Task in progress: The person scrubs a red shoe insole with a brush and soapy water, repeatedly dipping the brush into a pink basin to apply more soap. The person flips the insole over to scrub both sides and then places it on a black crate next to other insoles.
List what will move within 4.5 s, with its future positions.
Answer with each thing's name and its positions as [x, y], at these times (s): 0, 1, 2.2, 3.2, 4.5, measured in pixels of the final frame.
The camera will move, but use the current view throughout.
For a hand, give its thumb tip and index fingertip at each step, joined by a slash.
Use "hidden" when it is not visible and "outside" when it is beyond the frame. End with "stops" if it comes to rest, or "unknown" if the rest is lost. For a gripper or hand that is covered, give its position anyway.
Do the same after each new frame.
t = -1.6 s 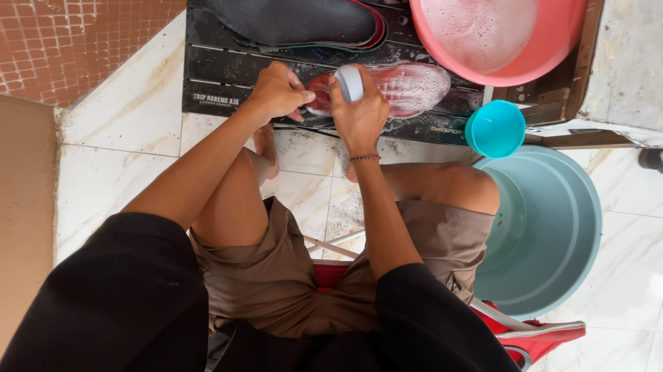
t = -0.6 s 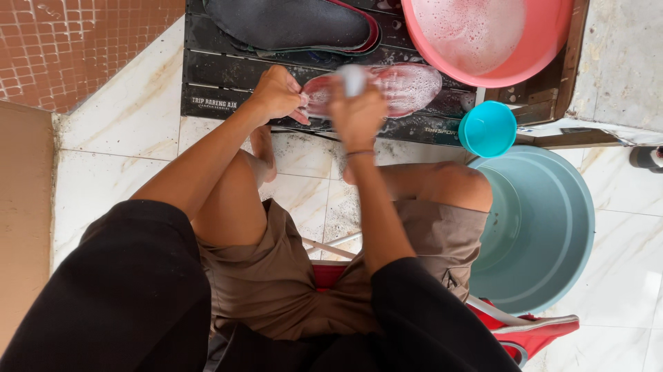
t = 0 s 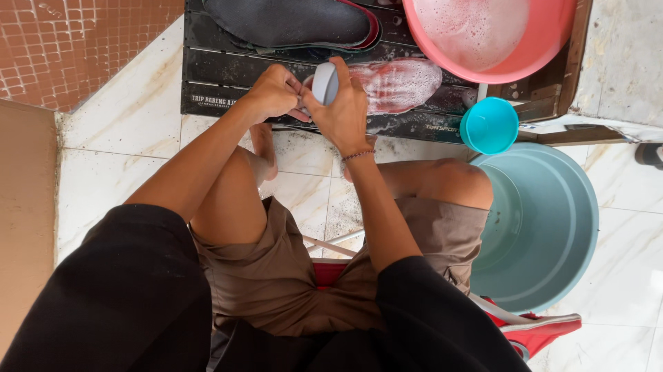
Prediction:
white and grey scrub brush: [324, 83] [376, 69] [349, 81] [379, 90] [434, 104]
soapy red insole: [371, 88] [369, 88] [347, 97] [342, 100] [317, 64]
left hand: [304, 102]/[304, 97] [299, 101]/[297, 92] [273, 116]/[277, 103] [279, 113]/[269, 106] [235, 37]/[261, 42]
right hand: [305, 90]/[332, 57] [363, 65]/[384, 55] [333, 77]/[346, 77] [364, 90]/[386, 85] [430, 84]/[432, 77]

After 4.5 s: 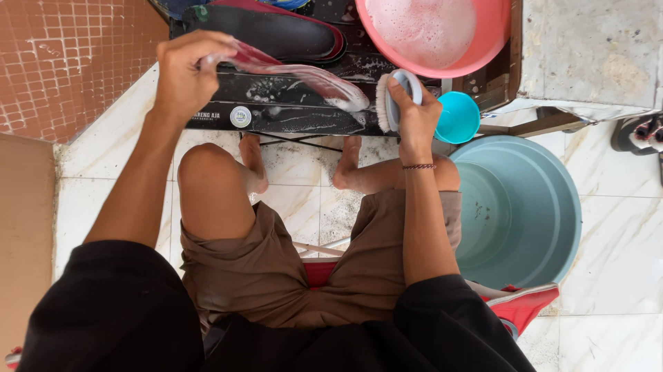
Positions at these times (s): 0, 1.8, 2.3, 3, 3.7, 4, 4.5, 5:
white and grey scrub brush: [398, 99] [398, 99] [402, 100] [431, 19] [407, 19] [298, 89] [290, 93] [304, 94]
soapy red insole: [290, 72] [228, 91] stops
black insole: [259, 33] [331, 16] [291, 84] [339, 92] stops
left hand: [214, 52]/[237, 54] [285, 2]/outside [235, 95]/[240, 85] [278, 74]/[293, 67] [270, 105]/[285, 99] [287, 94]/[280, 109] [274, 107]/[264, 87] [269, 109]/[272, 116]
right hand: [392, 81]/[394, 76] [394, 81]/[395, 73] [401, 80]/[399, 78] [414, 8]/[442, 3] [392, 15]/outside [281, 89]/[299, 75] [274, 88]/[291, 82] [292, 90]/[305, 82]

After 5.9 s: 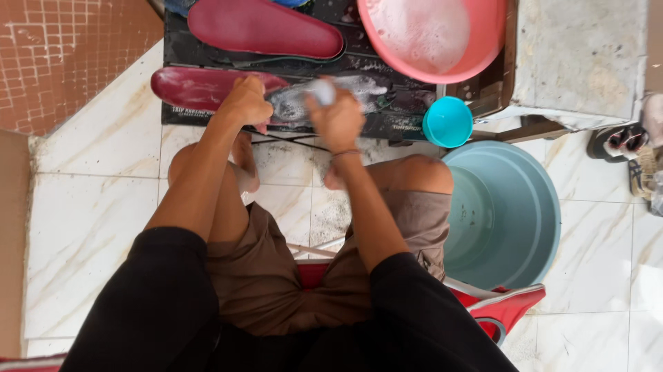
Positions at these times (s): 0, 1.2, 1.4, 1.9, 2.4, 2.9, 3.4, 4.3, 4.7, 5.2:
white and grey scrub brush: [321, 93] [324, 94] [344, 95] [358, 84] [383, 90] [384, 94] [380, 90] [328, 95] [282, 101] [286, 107]
black insole: [328, 98] [323, 102] [319, 103] [316, 104] [322, 103] stops
left hand: [269, 112]/[263, 111] [276, 113]/[275, 84] [273, 110]/[276, 84] [267, 114]/[271, 85] [267, 112]/[269, 84] [263, 113]/[264, 82] [255, 113]/[263, 82] [255, 104]/[258, 91] [259, 110]/[258, 91] [253, 114]/[253, 93]
right hand: [309, 97]/[325, 83] [309, 95]/[327, 86] [327, 93]/[350, 94] [345, 90]/[371, 79] [372, 88]/[398, 81] [375, 91]/[402, 84] [371, 88]/[397, 78] [316, 97]/[338, 85] [269, 107]/[290, 88] [271, 112]/[292, 98]

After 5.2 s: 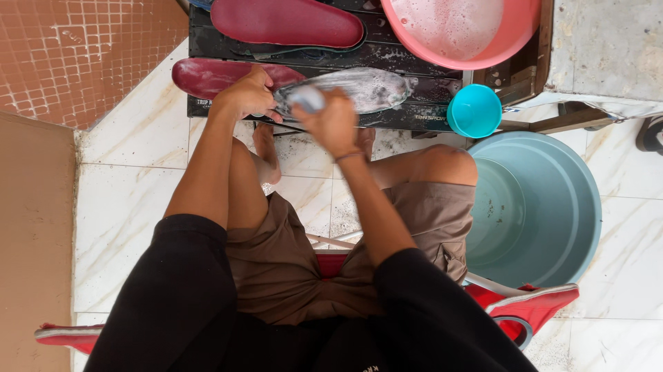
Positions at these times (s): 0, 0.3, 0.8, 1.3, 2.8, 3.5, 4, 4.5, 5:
white and grey scrub brush: [307, 100] [321, 88] [331, 83] [339, 81] [375, 78] [307, 88] [357, 83] [383, 81] [393, 92]
left hand: [274, 108]/[275, 87] [267, 103]/[272, 86] [272, 101]/[260, 68] [270, 104]/[265, 79] [274, 100]/[258, 70] [275, 99]/[257, 75] [271, 98]/[267, 83] [274, 98]/[255, 74] [279, 101]/[272, 94]
right hand: [291, 106]/[312, 91] [309, 88]/[329, 87] [319, 82]/[337, 77] [325, 76]/[350, 83] [364, 69]/[384, 73] [293, 88]/[322, 75] [343, 76]/[363, 78] [372, 74]/[392, 73] [381, 85]/[408, 80]

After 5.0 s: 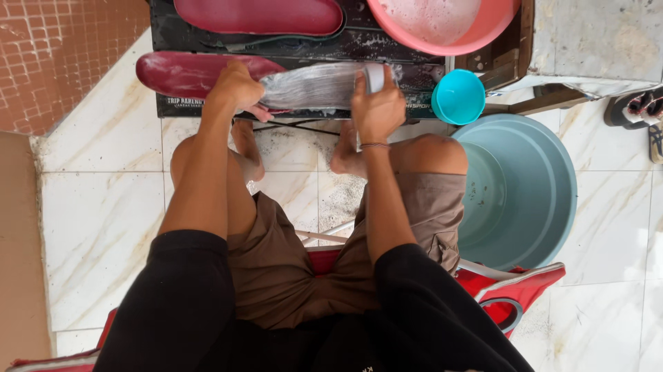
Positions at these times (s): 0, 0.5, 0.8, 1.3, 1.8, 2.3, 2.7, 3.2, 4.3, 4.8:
white and grey scrub brush: [373, 79] [379, 88] [264, 87] [269, 92] [270, 85] [281, 84] [346, 78] [364, 69] [331, 78] [335, 79]
black insole: [325, 87] [323, 91] [324, 89] [329, 95] [327, 95] [329, 99] [325, 101] [315, 86] [329, 74] [331, 78]
left hand: [255, 94]/[248, 86] [252, 97]/[234, 79] [248, 93]/[244, 86] [253, 101]/[244, 87] [255, 99]/[230, 76] [261, 95]/[231, 75] [254, 95]/[233, 77] [244, 88]/[209, 42] [267, 98]/[268, 86] [270, 101]/[268, 84]
right hand: [361, 72]/[388, 65] [365, 85]/[388, 80] [253, 94]/[266, 74] [259, 98]/[275, 84] [254, 89]/[278, 79] [268, 89]/[291, 79] [332, 76]/[358, 75] [336, 63]/[378, 58] [314, 80]/[339, 68] [320, 81]/[338, 73]

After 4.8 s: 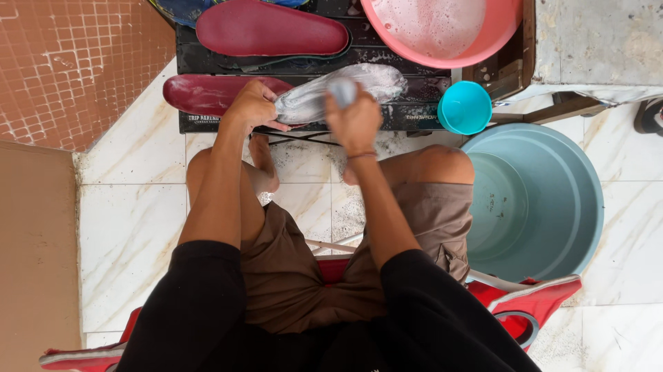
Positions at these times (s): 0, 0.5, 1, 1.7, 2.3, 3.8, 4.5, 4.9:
white and grey scrub brush: [342, 93] [372, 88] [387, 86] [360, 88] [296, 104] [400, 92] [374, 96] [344, 91]
black insole: [339, 92] [340, 98] [341, 97] [344, 98] [349, 96] [335, 82] [342, 106] [348, 102]
left hand: [281, 115]/[280, 100] [283, 111]/[285, 109] [279, 113]/[281, 112] [280, 116]/[280, 113] [287, 114]/[285, 115] [270, 93]/[273, 83] [288, 108]/[284, 99] [290, 108]/[282, 104]
right hand: [327, 95]/[345, 87] [358, 91]/[378, 86] [375, 85]/[398, 80] [346, 87]/[370, 79] [284, 113]/[296, 86] [393, 75]/[402, 71] [362, 83]/[374, 88] [331, 90]/[353, 94]

